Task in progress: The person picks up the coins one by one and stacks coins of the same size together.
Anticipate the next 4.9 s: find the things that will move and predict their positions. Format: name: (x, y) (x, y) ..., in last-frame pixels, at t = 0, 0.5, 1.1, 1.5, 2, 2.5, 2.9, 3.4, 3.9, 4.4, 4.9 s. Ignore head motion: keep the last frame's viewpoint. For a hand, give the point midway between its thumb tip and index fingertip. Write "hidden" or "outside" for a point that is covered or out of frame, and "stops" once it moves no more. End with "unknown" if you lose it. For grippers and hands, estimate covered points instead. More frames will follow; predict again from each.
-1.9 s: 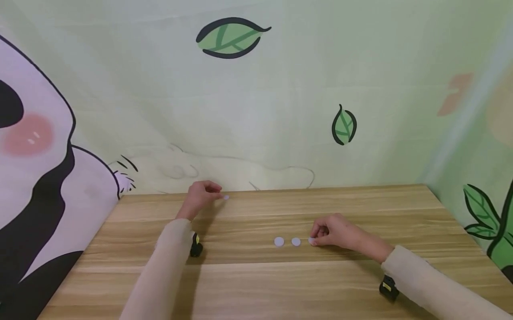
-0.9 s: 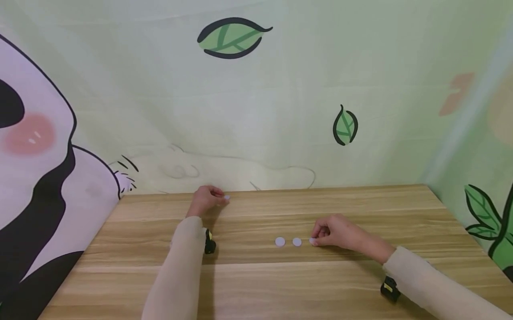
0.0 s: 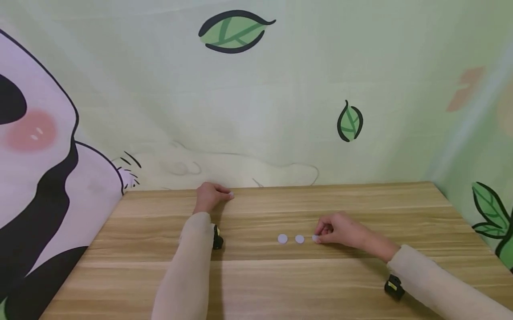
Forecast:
small silver coin: (232, 195) (232, 194) (230, 194) (230, 193) (231, 187) (236, 189) (243, 188) (252, 191) (255, 193) (262, 197) (270, 203)
left hand: (230, 191) (231, 191) (231, 192) (231, 191) (232, 186) (237, 187) (242, 187) (251, 188) (254, 190) (261, 193) (268, 200)

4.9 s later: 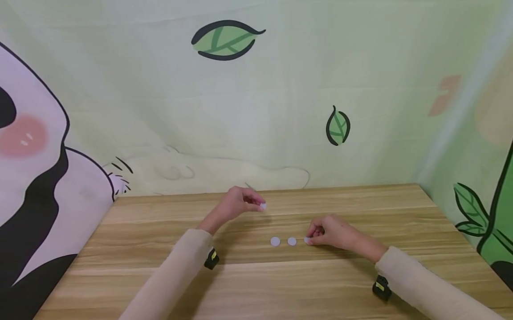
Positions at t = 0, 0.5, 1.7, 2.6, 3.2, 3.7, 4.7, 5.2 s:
small silver coin: (263, 206) (268, 211) (284, 223) (298, 234) (304, 235) stops
left hand: (260, 203) (265, 208) (280, 219) (293, 228) (299, 229) (302, 233) (299, 234) (298, 233)

